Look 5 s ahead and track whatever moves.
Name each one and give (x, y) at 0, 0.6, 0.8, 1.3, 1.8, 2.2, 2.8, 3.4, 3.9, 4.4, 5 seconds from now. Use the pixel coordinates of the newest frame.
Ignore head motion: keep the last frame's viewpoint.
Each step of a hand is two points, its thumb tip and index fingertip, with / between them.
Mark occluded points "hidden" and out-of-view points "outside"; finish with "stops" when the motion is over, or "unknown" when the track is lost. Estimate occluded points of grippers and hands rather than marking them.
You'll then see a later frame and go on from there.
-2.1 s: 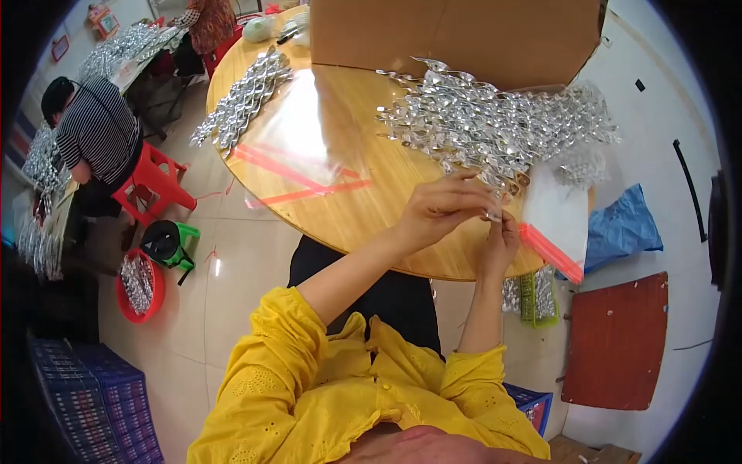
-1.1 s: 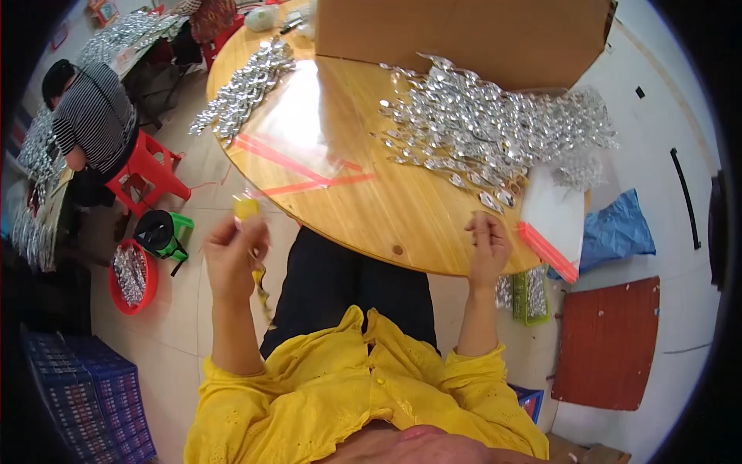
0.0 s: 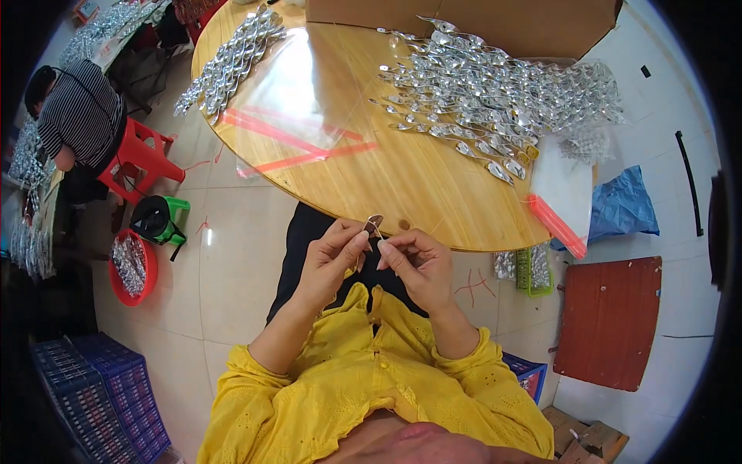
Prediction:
silver spiral rod: (351, 267) (355, 266) (356, 268) (346, 282) (326, 276) (322, 277) (332, 289) (325, 293) (333, 276) (300, 251) hidden
thin gold string: (377, 230) (376, 231) (377, 236) (372, 239) (371, 217) (382, 196) (399, 199) (407, 201) (405, 192) (401, 209) (397, 228)
left hand: (363, 241)/(377, 234) (364, 244)/(377, 237) (366, 247)/(380, 237) (368, 250)/(382, 246) (321, 192)/(330, 192) (353, 185)/(357, 190) (391, 197)/(395, 200) (399, 205)/(404, 207) (380, 211)/(383, 207) (391, 232)/(399, 217) (391, 233)/(401, 238)
right hand: (389, 252)/(388, 248) (388, 250)/(387, 247) (385, 250)/(388, 234) (378, 256)/(396, 202) (419, 236)/(417, 226) (423, 196)/(427, 191) (416, 206)/(421, 196) (419, 197)/(422, 190) (438, 175)/(468, 168) (404, 234)/(435, 219) (415, 242)/(401, 214)

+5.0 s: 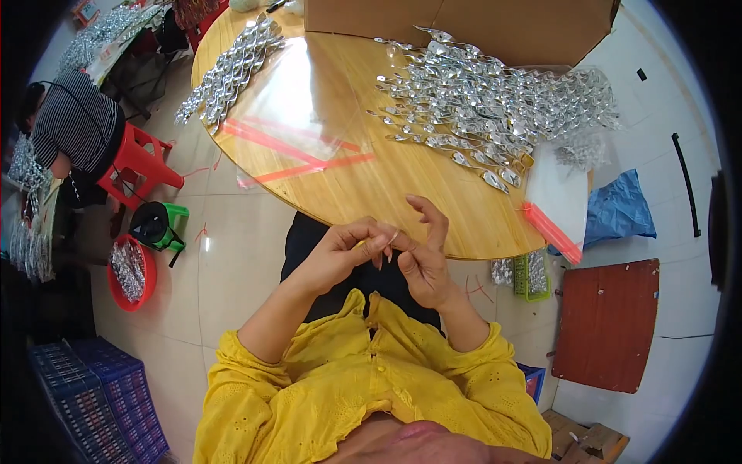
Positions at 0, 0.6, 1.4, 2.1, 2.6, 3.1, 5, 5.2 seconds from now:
silver spiral rod: hidden hidden (410, 236) (246, 78) (256, 80) (281, 79) stops
thin gold string: (393, 238) (400, 228) (501, 168) hidden hidden hidden hidden hidden
left hand: (387, 243)/(397, 247) (365, 242)/(372, 244) (343, 292)/(355, 281) (207, 119)/(206, 108) (230, 116)/(226, 110) (307, 152)/(311, 135) unknown
right hand: (411, 252)/(397, 224) (437, 220)/(428, 218) (525, 170)/(528, 171) (452, 214)/(457, 199) (451, 214)/(455, 204) (479, 192)/(482, 188) (458, 215)/(460, 215) (455, 216)/(457, 216)

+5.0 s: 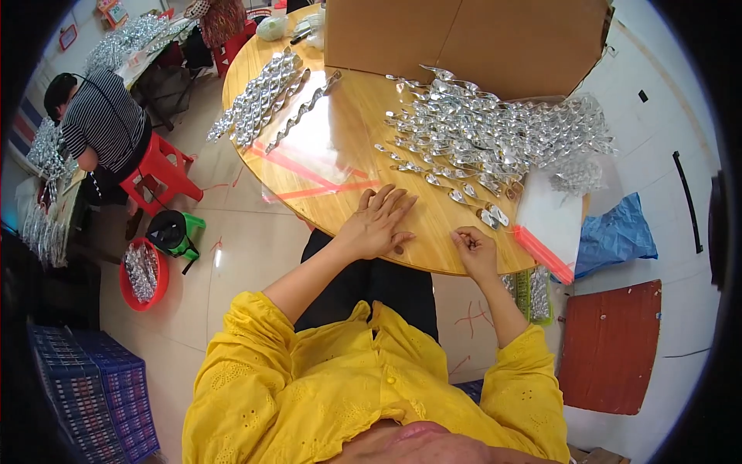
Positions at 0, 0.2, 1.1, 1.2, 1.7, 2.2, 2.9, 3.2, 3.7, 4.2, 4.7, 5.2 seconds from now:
silver spiral rod: (441, 186) (441, 186) (423, 204) (432, 191) (329, 242) (364, 238) (366, 241) (364, 240) (362, 240) (362, 243) (354, 258) (332, 236)
thin gold string: hidden hidden (503, 243) (501, 242) (443, 218) (379, 209) (380, 211) (380, 214) (378, 215) (375, 214) (371, 222) (369, 219)
right hand: (456, 236)/(459, 237) (454, 237)/(456, 237) (499, 242)/(497, 241) (497, 242)/(495, 241) (455, 220)/(448, 220) (385, 218)/(382, 223) (387, 215)/(383, 220) (386, 220)/(383, 225) (385, 220)/(383, 227) (382, 218)/(380, 222) (376, 227)/(390, 207) (397, 229)/(396, 219)

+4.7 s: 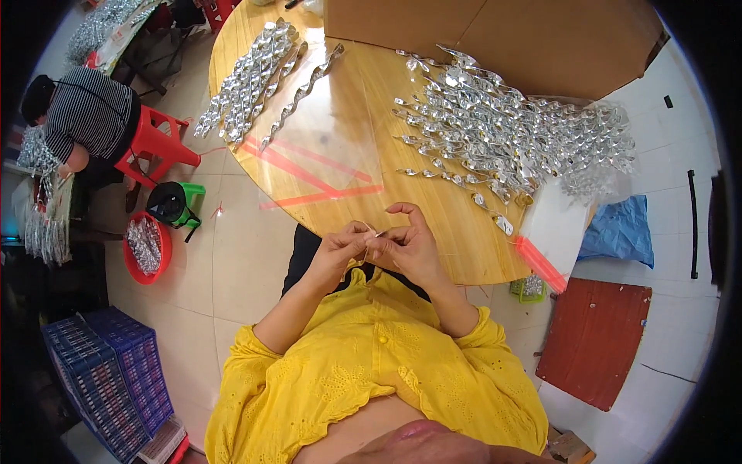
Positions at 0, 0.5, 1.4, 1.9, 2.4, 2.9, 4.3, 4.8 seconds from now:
silver spiral rod: (355, 264) (329, 239) (327, 263) (325, 279) (325, 278) (328, 279) (325, 271) (329, 267)
thin gold string: (372, 230) (371, 223) (415, 190) (390, 187) (395, 192) (397, 186) (392, 200) (389, 209)
left hand: (367, 238)/(381, 241) (340, 204)/(348, 205) (376, 182)/(379, 189) (377, 184)/(380, 190) (386, 183)/(391, 188) (397, 196)/(403, 199) (384, 207)/(392, 208) (388, 214)/(392, 222)
right hand: (377, 238)/(392, 212) (398, 234)/(398, 221) (455, 188)/(455, 185) (406, 189)/(407, 180) (409, 201)/(413, 191) (404, 195)/(408, 186) (400, 220)/(386, 201) (399, 217)/(394, 211)

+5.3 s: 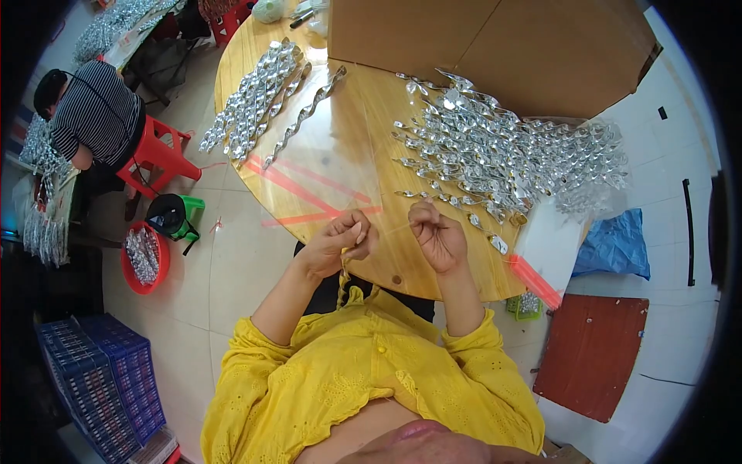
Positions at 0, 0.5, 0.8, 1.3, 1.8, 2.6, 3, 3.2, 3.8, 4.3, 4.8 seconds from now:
silver spiral rod: (343, 276) (314, 268) (393, 256) (274, 98) (282, 109) stops
silver spiral rod: (461, 208) (461, 208) (461, 208) (461, 208) (461, 208) (432, 241) (415, 268) (382, 281) (367, 267) (352, 265) (353, 267)
thin gold string: (388, 227) (391, 211) (460, 210) hidden hidden hidden hidden hidden hidden hidden hidden
left hand: (358, 222)/(363, 228) (337, 219)/(341, 218) (361, 292)/(369, 286) (269, 124)/(265, 108) (327, 151)/(323, 119) (430, 294)/(454, 264) (404, 274)/(414, 260) (390, 260)/(398, 254) (364, 229)/(383, 230) (357, 227)/(374, 223) (363, 229)/(380, 229)
right hand: (437, 208)/(435, 202) (452, 201)/(459, 193) (509, 177)/(508, 173) (468, 229)/(470, 223) (511, 256)/(512, 251) (477, 281)/(480, 274) (489, 245)/(493, 237) (485, 240)/(489, 236) (505, 215)/(505, 209) (385, 239)/(385, 235) (383, 240)/(386, 238)

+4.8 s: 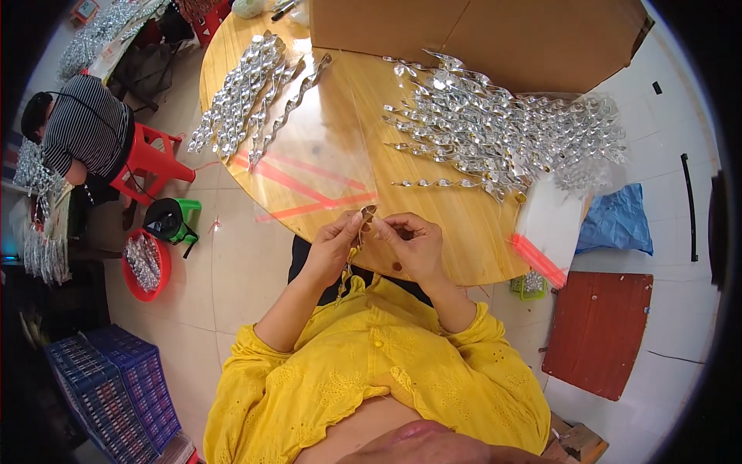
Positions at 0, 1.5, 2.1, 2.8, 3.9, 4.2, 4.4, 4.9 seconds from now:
silver spiral rod: (350, 258) (338, 264) (327, 261) (345, 262) (352, 259) (346, 256) (341, 262) (355, 265)
thin gold string: (372, 217) (365, 223) (392, 193) (388, 193) (408, 185) (393, 182) (402, 179) (393, 193)
left hand: (359, 216)/(377, 215) (341, 206)/(351, 205) (338, 192)/(343, 195) (369, 184)/(372, 192) (391, 195)/(395, 197) (369, 189)/(373, 192) (373, 189)/(378, 192) (375, 192)/(384, 192)
right hand: (381, 227)/(383, 225) (384, 235)/(386, 212) (446, 193)/(447, 189) (416, 192)/(420, 187) (429, 180)/(442, 164) (427, 184)/(441, 177) (437, 182)/(454, 171) (420, 213)/(420, 210)

